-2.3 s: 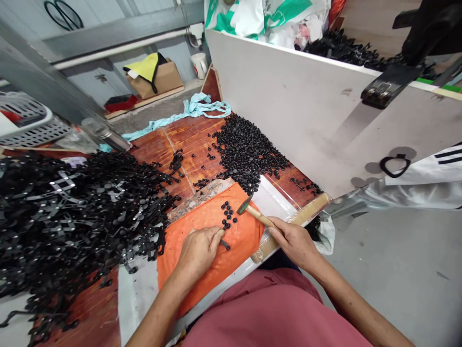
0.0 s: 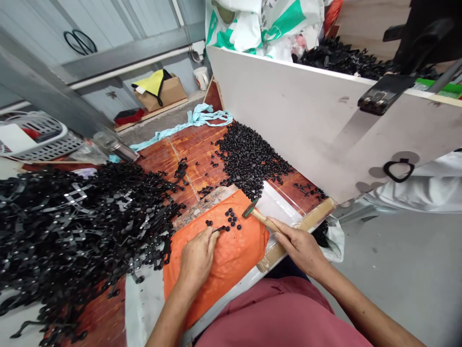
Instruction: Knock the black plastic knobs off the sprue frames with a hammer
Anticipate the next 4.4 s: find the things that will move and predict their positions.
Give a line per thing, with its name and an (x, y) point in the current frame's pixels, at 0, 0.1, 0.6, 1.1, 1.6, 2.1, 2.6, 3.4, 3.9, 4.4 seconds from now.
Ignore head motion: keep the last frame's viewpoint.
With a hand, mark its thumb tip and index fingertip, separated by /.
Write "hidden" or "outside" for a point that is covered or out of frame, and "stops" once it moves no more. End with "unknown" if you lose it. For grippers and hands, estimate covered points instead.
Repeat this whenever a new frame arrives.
wooden-handled hammer with green head: (266, 222) (265, 221) (263, 225) (251, 225) (246, 228) (246, 228) (245, 230) (258, 220) (240, 233) (230, 226)
black plastic sprue frame: (218, 230) (218, 231) (220, 231) (221, 231) (222, 232) (221, 230) (222, 232) (210, 234) (202, 239) (219, 243)
left hand: (215, 232)/(218, 236) (216, 232)/(219, 238) (219, 233)/(219, 234) (220, 234)/(219, 237) (221, 233)/(218, 237) (219, 233)/(217, 237) (221, 234)/(217, 237) (210, 231)/(213, 246) (200, 227)/(205, 230) (206, 240)/(200, 222)
right hand: (277, 233)/(267, 218) (277, 233)/(267, 218) (275, 236)/(263, 219) (265, 240)/(252, 222) (262, 239)/(250, 221) (262, 239)/(249, 222) (261, 242)/(246, 225) (264, 235)/(256, 214) (237, 256)/(240, 253) (229, 245)/(235, 249)

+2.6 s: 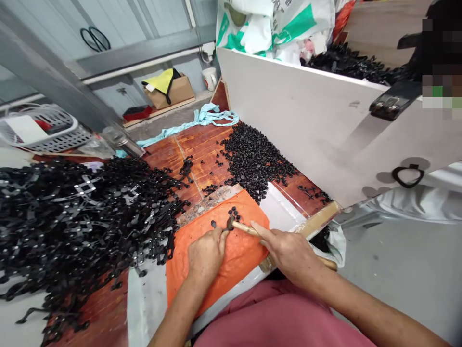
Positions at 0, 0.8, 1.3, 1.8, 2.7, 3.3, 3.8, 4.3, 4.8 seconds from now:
wooden-handled hammer with green head: (249, 229) (262, 219) (245, 231) (235, 224) (254, 227) (271, 219) (271, 221) (253, 213) (252, 213)
black plastic sprue frame: (224, 231) (214, 232) (207, 237) (223, 241) (238, 254) (221, 224) stops
left hand: (224, 233)/(220, 236) (215, 229)/(217, 244) (205, 224)/(210, 227) (211, 238)/(205, 219) (227, 241)/(226, 227) (226, 217)/(220, 217) (231, 214)/(225, 216) stops
right hand: (264, 242)/(250, 224) (268, 235)/(260, 214) (242, 254)/(244, 252) (233, 244)/(240, 247) (249, 255)/(251, 252) (273, 231)/(274, 239) (275, 234)/(272, 236) (265, 225)/(255, 209) (266, 225)/(255, 208)

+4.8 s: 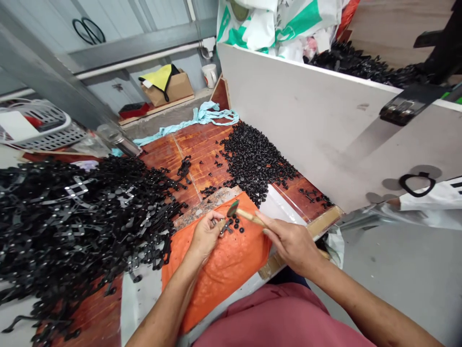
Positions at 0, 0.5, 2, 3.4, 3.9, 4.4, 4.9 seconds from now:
wooden-handled hammer with green head: (253, 218) (272, 216) (259, 212) (272, 219) (291, 230) stops
black plastic sprue frame: (223, 227) (215, 218) (217, 218) hidden hidden hidden hidden
pile of black plastic knobs: (255, 159) (255, 159) (255, 159) (255, 159) (255, 159) (251, 157) (248, 166)
left hand: (230, 217)/(223, 220) (222, 210)/(213, 206) (225, 209)/(216, 207) unknown
right hand: (267, 230)/(256, 212) (281, 228)/(273, 213) (269, 225)/(259, 207) (281, 228)/(274, 221) (267, 196)/(253, 189) (259, 143)/(258, 137) (248, 154)/(248, 152)

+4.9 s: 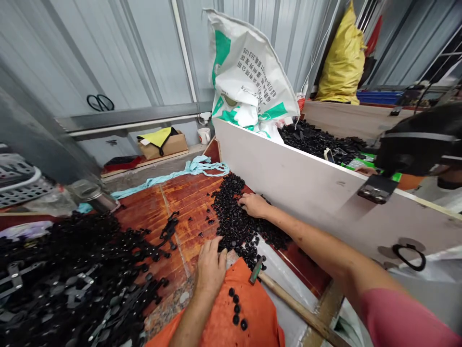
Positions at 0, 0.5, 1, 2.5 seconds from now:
wooden-handled hammer with green head: (297, 307) (297, 307) (270, 278) (264, 243)
pile of black plastic knobs: (242, 222) (252, 224) stops
left hand: (223, 249)/(223, 239) (224, 248)/(224, 239) (237, 254)/(236, 239) outside
right hand: (241, 208)/(240, 205) (288, 259)/(278, 258) (279, 312)/(271, 300) (256, 266)/(249, 255)

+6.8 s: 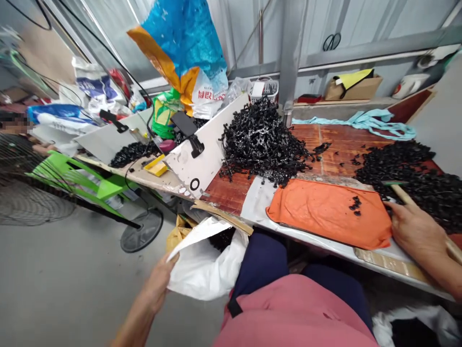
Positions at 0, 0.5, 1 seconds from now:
open white woven sack: (208, 260) (205, 250) (209, 251)
left hand: (183, 254)/(180, 251) (180, 226)/(176, 231) (209, 256)/(204, 247)

